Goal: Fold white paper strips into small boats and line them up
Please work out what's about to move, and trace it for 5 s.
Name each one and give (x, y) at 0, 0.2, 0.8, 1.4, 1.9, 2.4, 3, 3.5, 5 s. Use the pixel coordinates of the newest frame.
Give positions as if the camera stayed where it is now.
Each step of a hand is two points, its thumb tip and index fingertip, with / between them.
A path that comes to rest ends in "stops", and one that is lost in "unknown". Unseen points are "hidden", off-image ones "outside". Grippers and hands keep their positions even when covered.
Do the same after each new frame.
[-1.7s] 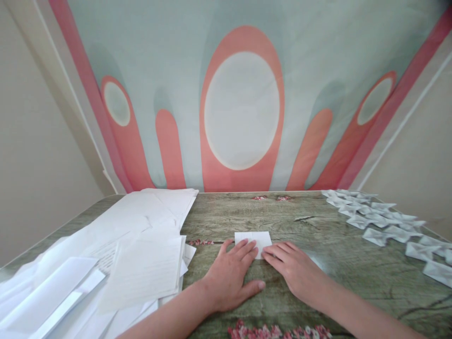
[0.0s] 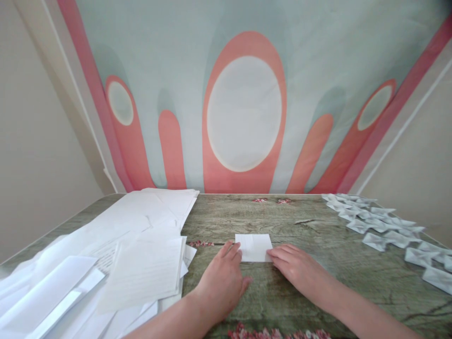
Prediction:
left hand: (253, 282)/(244, 265) (252, 278)/(243, 269) (259, 284)/(258, 264) (257, 285)/(256, 264) (259, 286)/(256, 264) (261, 288)/(260, 262) unknown
right hand: (276, 262)/(271, 266) (278, 262)/(272, 266) (275, 264)/(269, 267) (273, 268)/(270, 271) (269, 256)/(273, 265) (268, 252)/(273, 260) (266, 252)/(274, 259) (267, 252)/(274, 258) (267, 250)/(270, 254)

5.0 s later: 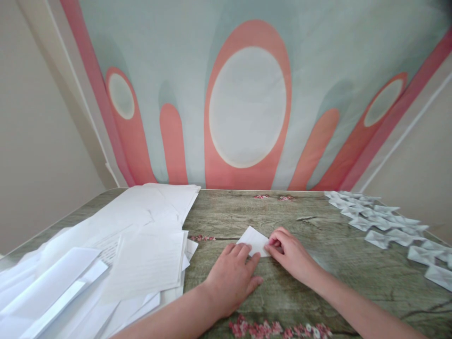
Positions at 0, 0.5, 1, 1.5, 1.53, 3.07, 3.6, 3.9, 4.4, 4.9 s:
folded white paper: (254, 242) (254, 241) (254, 241) (256, 242) (256, 242) (255, 243) (254, 248) (254, 250) stops
left hand: (264, 280)/(261, 257) (265, 280)/(262, 256) (265, 280)/(262, 256) (265, 280)/(262, 256) (265, 280)/(262, 256) (238, 253)/(248, 244) (242, 256)/(249, 251) (246, 266)/(245, 263) (247, 267)/(252, 264) (249, 267)/(254, 266)
right hand: (268, 245)/(271, 249) (273, 262)/(262, 260) (273, 261)/(266, 259) (284, 260)/(280, 260) (283, 261)/(280, 261) (275, 262)/(264, 256) (278, 260)/(262, 254) (281, 261)/(265, 257) (274, 262)/(258, 256) (272, 266)/(259, 257)

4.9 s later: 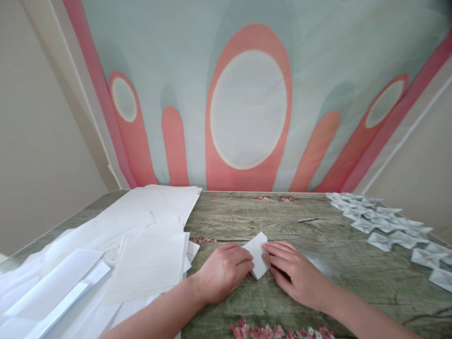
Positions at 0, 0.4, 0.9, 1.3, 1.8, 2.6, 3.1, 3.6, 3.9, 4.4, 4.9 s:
left hand: (251, 270)/(256, 269) (250, 267)/(257, 268) (254, 272)/(265, 269) (259, 274)/(266, 270) (257, 273)/(264, 271) (265, 291)/(263, 272) (257, 287)/(254, 278) (254, 280)/(255, 278) (257, 279)/(262, 274) (257, 263)/(262, 268) (256, 254)/(254, 257)
right hand: (274, 268)/(260, 259) (272, 271)/(264, 265) (273, 268)/(262, 266) (279, 280)/(261, 267) (289, 291)/(264, 271) (276, 319)/(257, 276) (281, 337)/(258, 278) (282, 282)/(265, 272) (282, 283)/(268, 277) (286, 281)/(264, 266) (291, 282)/(265, 257)

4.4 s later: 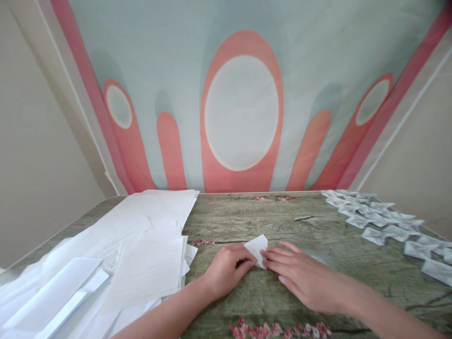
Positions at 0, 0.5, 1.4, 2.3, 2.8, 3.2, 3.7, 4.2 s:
left hand: (254, 263)/(259, 268) (254, 254)/(251, 257) (254, 257)/(256, 253) (255, 259)/(256, 251) (256, 258)/(255, 251) (257, 256)/(255, 250) (258, 268)/(257, 254) (265, 296)/(258, 263)
right hand: (283, 279)/(261, 266) (288, 280)/(261, 257) (303, 286)/(262, 269) (300, 288)/(260, 268) (295, 282)/(259, 270) (293, 284)/(259, 270) stops

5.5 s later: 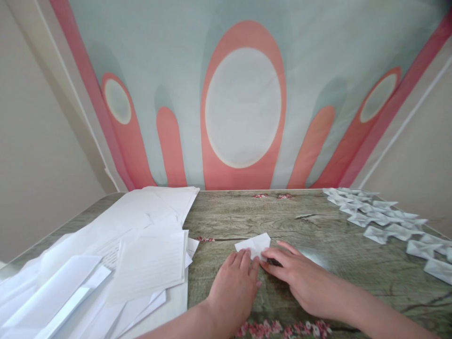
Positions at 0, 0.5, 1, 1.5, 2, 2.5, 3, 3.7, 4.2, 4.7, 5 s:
left hand: (262, 281)/(259, 259) (262, 282)/(261, 259) (264, 285)/(262, 259) (267, 289)/(262, 261) (269, 293)/(265, 263) (273, 299)/(264, 265) stops
right hand: (291, 284)/(260, 269) (291, 290)/(261, 266) (288, 279)/(261, 265) (292, 260)/(265, 249) (279, 243)/(268, 236) (272, 247)/(269, 239) (272, 246)/(272, 239) stops

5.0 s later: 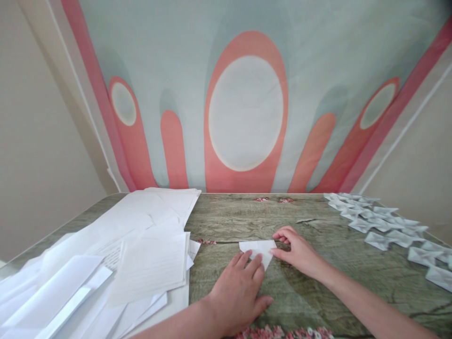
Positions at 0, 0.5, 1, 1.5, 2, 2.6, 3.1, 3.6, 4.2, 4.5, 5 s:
left hand: (275, 304)/(266, 269) (275, 302)/(267, 269) (275, 302)/(267, 269) (276, 303)/(267, 270) (276, 300)/(270, 265) (276, 301)/(270, 267) (275, 299)/(271, 266) (262, 270)/(265, 252) (265, 279)/(263, 253) (267, 281)/(264, 253) (269, 281)/(263, 254)
right hand: (273, 250)/(274, 240) (273, 251)/(275, 243) (274, 250)/(275, 242) (275, 248)/(272, 241) (271, 251)/(268, 249) (271, 252)/(265, 253) (275, 254)/(263, 255) (274, 254)/(263, 256) (276, 256)/(264, 258) (277, 259)/(265, 259) (268, 269)/(262, 258)

